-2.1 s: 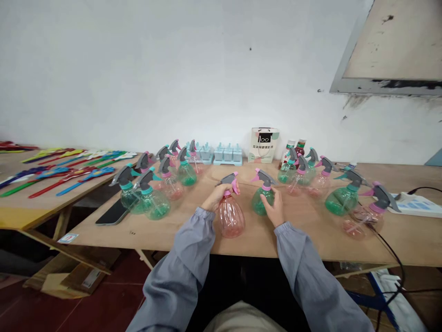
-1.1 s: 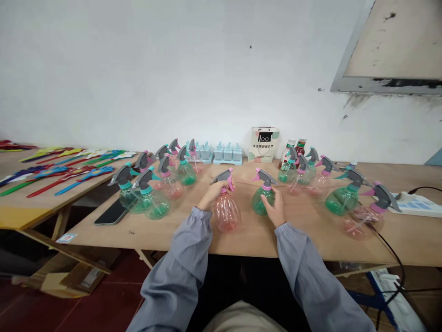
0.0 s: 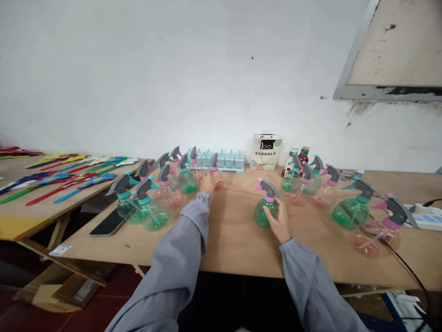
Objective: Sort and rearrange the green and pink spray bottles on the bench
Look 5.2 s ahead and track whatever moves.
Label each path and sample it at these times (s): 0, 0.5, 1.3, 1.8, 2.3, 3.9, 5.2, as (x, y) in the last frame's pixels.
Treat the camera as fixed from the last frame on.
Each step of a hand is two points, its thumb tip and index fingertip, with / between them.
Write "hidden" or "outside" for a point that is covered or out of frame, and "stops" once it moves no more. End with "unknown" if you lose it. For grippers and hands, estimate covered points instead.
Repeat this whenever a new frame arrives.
green spray bottle with pink trigger: (266, 207) (264, 208) (241, 204) (230, 207) (235, 217) hidden (207, 179)
pink spray bottle: (303, 187) (303, 187) (303, 187) (297, 187) (273, 201) stops
left hand: (224, 179)/(214, 175) (222, 169)/(214, 167) (248, 196)/(242, 180) (234, 189)/(235, 179) (233, 198)/(235, 193) unknown
right hand: (266, 207)/(272, 199) (262, 211)/(268, 200) (268, 200)/(273, 192) (284, 189)/(296, 182) (266, 205)/(276, 193) stops

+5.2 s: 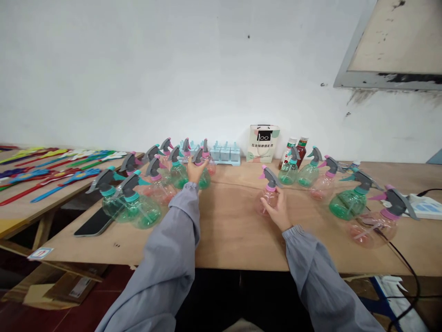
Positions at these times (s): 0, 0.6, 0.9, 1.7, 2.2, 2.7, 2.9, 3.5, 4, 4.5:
pink spray bottle: (269, 194) (243, 197) (234, 201) (227, 209) (228, 215) (232, 218) (233, 215) (230, 217) (228, 214) (183, 194)
green spray bottle with teal trigger: (289, 170) (289, 170) (289, 169) (268, 195) (262, 201) stops
left hand: (209, 161)/(199, 157) (259, 192)/(242, 175) (241, 184)/(234, 175) (227, 184)/(232, 179) (226, 192)/(232, 185) (229, 194)/(234, 191) (230, 193)/(236, 187) (227, 194)/(231, 191) (227, 192)/(232, 188) (191, 172)/(189, 176)
right hand: (263, 198)/(272, 187) (246, 213)/(245, 195) (287, 171)/(293, 165) (265, 197)/(273, 186) (261, 205)/(267, 193) stops

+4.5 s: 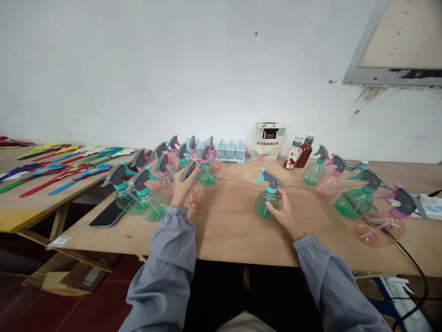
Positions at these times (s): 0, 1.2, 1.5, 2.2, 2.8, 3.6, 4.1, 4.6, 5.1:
pink spray bottle: (191, 190) (198, 183) stops
green spray bottle with teal trigger: (267, 197) (255, 196) (244, 200) (235, 200) (243, 203) (244, 207) (244, 208) (206, 209) (179, 203)
pink spray bottle: (383, 223) (383, 223) (383, 223) (321, 210) (276, 191) stops
left hand: (199, 169)/(197, 172) (269, 197)/(250, 174) (249, 192)/(243, 174) (235, 184)/(239, 175) (240, 182)/(243, 183) (243, 184)/(246, 182) (243, 187)/(248, 183) (207, 190)/(207, 190) (184, 188)/(180, 188)
right hand: (266, 202)/(273, 189) (257, 209)/(259, 192) unknown

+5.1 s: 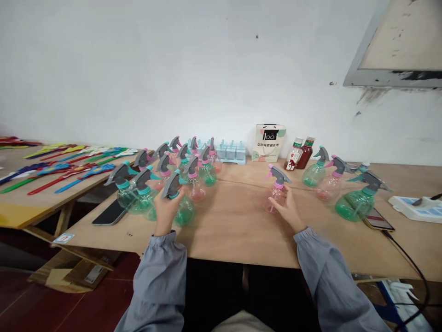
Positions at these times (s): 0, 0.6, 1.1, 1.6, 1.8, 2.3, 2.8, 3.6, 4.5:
pink spray bottle: (276, 193) (272, 194) (251, 206) (244, 206) (245, 208) (241, 214) (242, 214) (241, 219) (230, 191)
green spray bottle with teal trigger: (356, 199) (356, 199) (356, 199) (337, 199) (292, 200) (277, 195) stops
left hand: (183, 188)/(180, 187) (208, 196)/(201, 189) (263, 188)/(262, 184) (245, 187)/(249, 181) (245, 188)/(249, 183) (246, 193)/(251, 188) (241, 192)/(245, 187) (244, 196)/(248, 193) (240, 203)/(224, 183)
right hand: (269, 198)/(279, 184) (261, 203)/(272, 190) (284, 205)/(295, 192) (334, 194)/(346, 192) (291, 197)/(297, 191) (276, 193)/(281, 186) stops

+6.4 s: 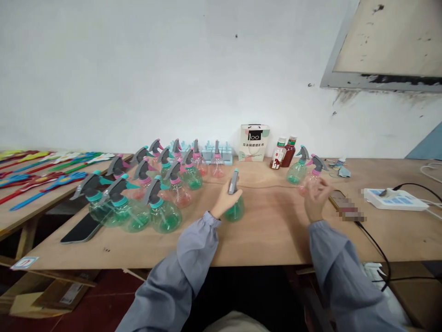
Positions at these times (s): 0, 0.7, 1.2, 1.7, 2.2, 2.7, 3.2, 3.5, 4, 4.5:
green spray bottle with teal trigger: hidden (228, 199) (226, 201) (225, 206) (228, 206) (228, 207) (229, 207) (224, 199) (214, 176) (216, 174)
pink spray bottle: (311, 180) (285, 181) (263, 185) (257, 191) stops
right hand: (306, 183)/(316, 177) (282, 179)/(286, 178) (260, 185)/(262, 182) (255, 191)/(256, 186) stops

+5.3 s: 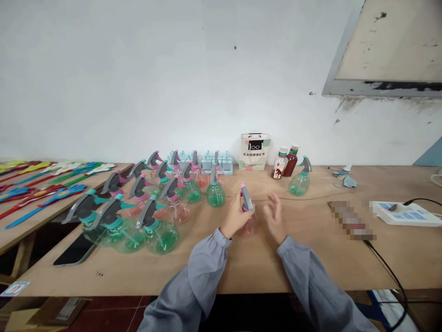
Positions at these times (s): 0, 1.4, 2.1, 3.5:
pink spray bottle: (247, 212) (229, 228) (228, 231) (209, 216)
green spray bottle with teal trigger: (300, 180) (270, 206) stops
left hand: (253, 206)/(246, 188) (228, 203)/(230, 202) (226, 205)/(228, 202) (213, 200)/(216, 195)
right hand: (264, 207)/(271, 194) (266, 211)/(274, 202) stops

